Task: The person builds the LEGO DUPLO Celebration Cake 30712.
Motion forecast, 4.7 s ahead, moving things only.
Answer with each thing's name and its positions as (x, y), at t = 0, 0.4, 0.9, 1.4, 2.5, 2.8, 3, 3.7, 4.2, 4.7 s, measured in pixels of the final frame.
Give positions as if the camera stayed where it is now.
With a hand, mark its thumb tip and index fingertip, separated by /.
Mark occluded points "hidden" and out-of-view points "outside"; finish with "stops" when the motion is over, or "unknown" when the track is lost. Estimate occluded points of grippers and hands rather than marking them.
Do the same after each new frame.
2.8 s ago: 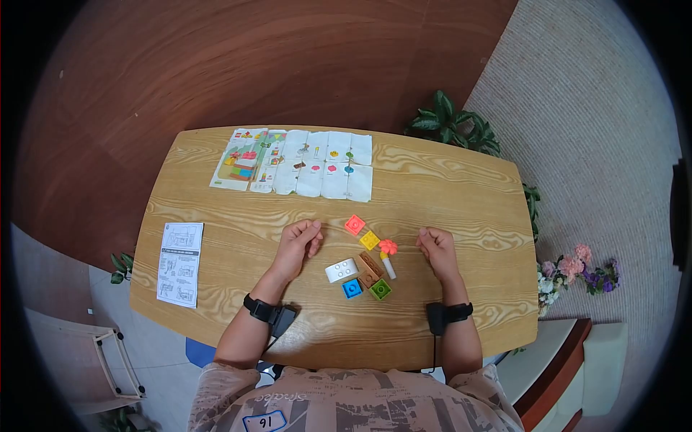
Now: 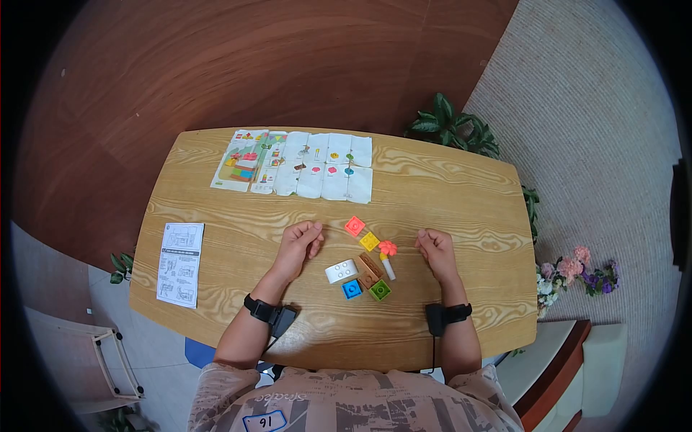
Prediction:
coral flower DUPLO piece: (387, 247) (387, 247) (387, 247) (387, 247) (387, 247) (387, 247) (387, 249) (388, 254) (389, 257) (391, 263)
left hand: (318, 221)/(319, 240) (319, 222)/(321, 240) (323, 226)/(330, 229) (346, 252)/(349, 236) (355, 283)/(361, 264) (354, 280)/(357, 270) (354, 280)/(357, 270) (354, 281)/(354, 271) (356, 278)/(353, 272) (354, 271)/(352, 266)
right hand: (420, 229)/(417, 247) (420, 229)/(416, 247) (420, 231)/(416, 244) (388, 260)/(396, 236) (376, 293)/(373, 267) (377, 281)/(374, 266) (376, 279)/(374, 267) (372, 280)/(373, 271) (388, 268)/(386, 252) (391, 273)/(385, 257)

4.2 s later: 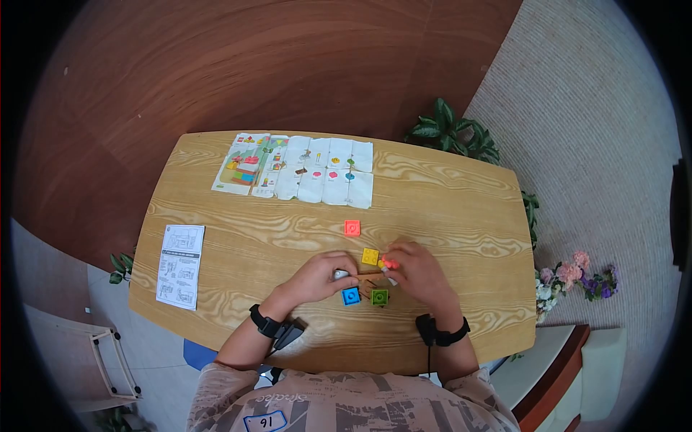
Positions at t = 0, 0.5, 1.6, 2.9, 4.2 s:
brown flat DUPLO plate: (370, 276) (370, 271) (365, 261) (361, 261) (353, 271)
left hand: (356, 283)/(353, 277) (354, 276)/(352, 271) (351, 266)/(348, 264) (344, 261)/(343, 261) (346, 270)/(346, 264)
right hand: (388, 273)/(386, 257) (391, 278)/(385, 262) (394, 262)/(392, 256) (394, 268)/(399, 249) (372, 271)/(361, 253)

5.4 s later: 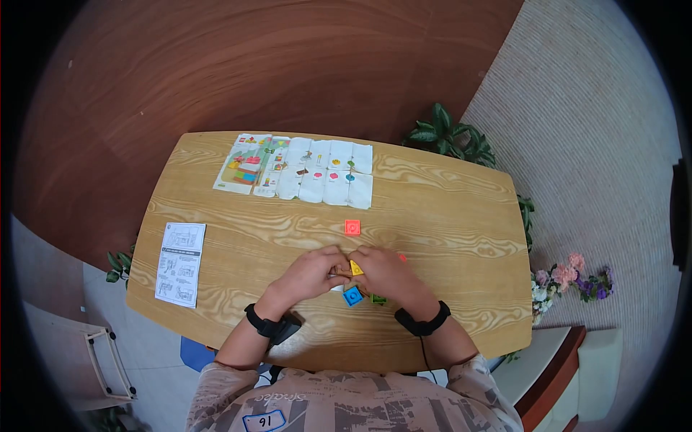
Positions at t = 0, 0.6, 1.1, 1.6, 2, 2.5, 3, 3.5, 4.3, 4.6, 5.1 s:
brown flat DUPLO plate: (347, 271) (348, 269) (349, 269) (350, 268) (351, 266) (352, 262) (353, 259) (353, 259) (353, 258) (347, 257) (339, 256)
white curved DUPLO brick: (336, 287) (334, 286) (334, 283) (334, 282) (337, 260) (341, 257) (331, 245) (325, 251) (325, 255) (319, 254) (319, 254)
left hand: (344, 283)/(345, 271) (334, 285)/(332, 273) (336, 290)/(332, 273) (333, 293)/(333, 274) (342, 271)/(340, 254) (344, 267)/(342, 247) (335, 255)/(333, 232) (333, 261)/(327, 240) (333, 263)/(333, 241) (340, 257)/(337, 236) (336, 257)/(343, 247)
right hand: (354, 279)/(353, 263) (362, 278)/(357, 263) (364, 276)/(358, 262) (361, 278)/(358, 262) (359, 278)/(361, 260) (359, 273)/(360, 253) (359, 272)/(363, 253) (360, 271)/(364, 254) (361, 272)/(363, 254) (356, 271)/(357, 248) (350, 271)/(346, 246)

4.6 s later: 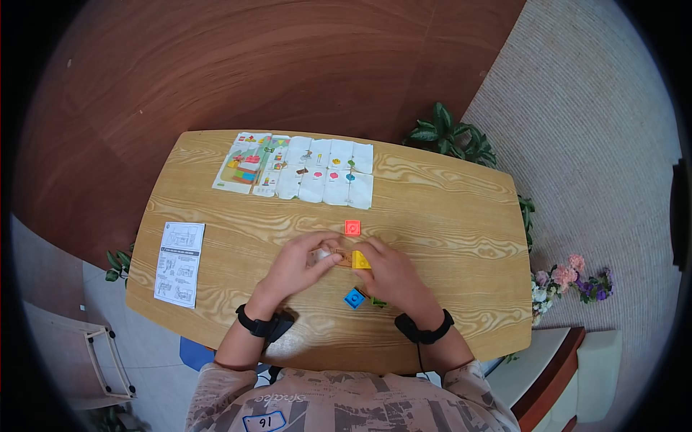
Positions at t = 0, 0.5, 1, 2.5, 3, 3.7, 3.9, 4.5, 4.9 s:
brown flat DUPLO plate: (347, 258) (339, 257) (342, 262) (364, 259) (370, 256) (369, 256) (368, 257) (353, 271) (340, 270)
yellow square DUPLO brick: (360, 260) (354, 263) (362, 261) (381, 259) (387, 256) (387, 258) (386, 257) (371, 272) (356, 273)
left hand: (340, 258)/(337, 237) (336, 258)/(343, 248) (334, 263)/(342, 256) (345, 302)/(345, 260) (327, 305)/(336, 284) (328, 285)/(333, 255) (320, 284)/(330, 258) (348, 285)/(347, 244) (357, 286)/(355, 250)
right hand: (356, 272)/(357, 249) (350, 272)/(346, 248) (351, 275)/(353, 252) (372, 268)/(379, 256) (375, 265)/(384, 255) (374, 267)/(383, 257) (374, 266)/(385, 259) (361, 285)/(365, 267) (350, 287)/(345, 254)

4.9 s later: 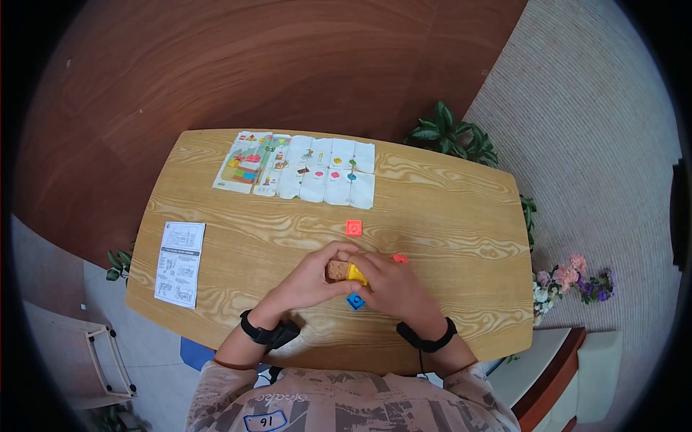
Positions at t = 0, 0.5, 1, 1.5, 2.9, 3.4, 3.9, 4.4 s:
yellow square DUPLO brick: (357, 274) (346, 261) (350, 266) (353, 270) (353, 280) (345, 271) (344, 272) (333, 269)
green square DUPLO brick: (380, 300) (380, 300) (391, 283) (391, 289) (393, 274) (383, 264) (367, 276) (355, 272)
left hand: (358, 287)/(357, 251) (351, 271)/(346, 246) (355, 276)/(350, 255) (356, 281)/(354, 259) (357, 291)/(367, 272) (355, 285)/(351, 252) (352, 286)/(351, 257) (347, 285)/(347, 253)
right hand: (352, 288)/(346, 255) (367, 295)/(377, 254) (385, 291)/(393, 264) (388, 303)/(387, 277) (377, 276)/(380, 269) (374, 278)/(376, 253) (361, 292)/(357, 261) (351, 286)/(349, 257)

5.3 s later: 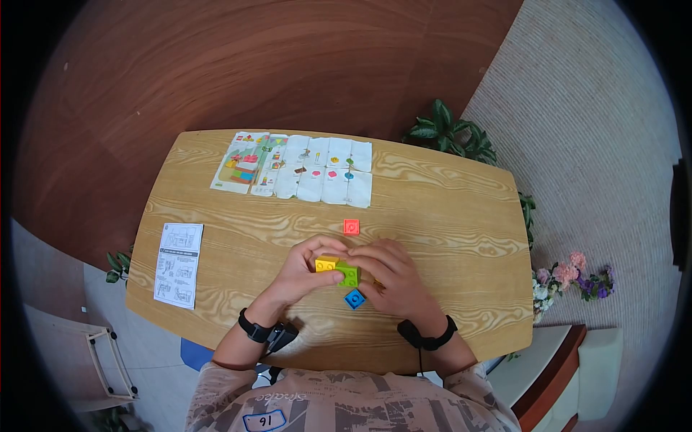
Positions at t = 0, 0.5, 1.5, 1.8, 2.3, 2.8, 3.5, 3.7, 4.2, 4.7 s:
brown flat DUPLO plate: hidden hidden (374, 288) (377, 288) (377, 286) (383, 281) (397, 266) (394, 265) (395, 259) (386, 250)
right hand: (362, 281)/(351, 262) (360, 282)/(351, 259) (381, 296)/(378, 277) (380, 294)/(381, 282) (378, 292)/(379, 282) (371, 290)/(379, 280) (382, 263)/(387, 255) (378, 266)/(381, 259) (380, 255)/(386, 251) (366, 275)/(379, 255)

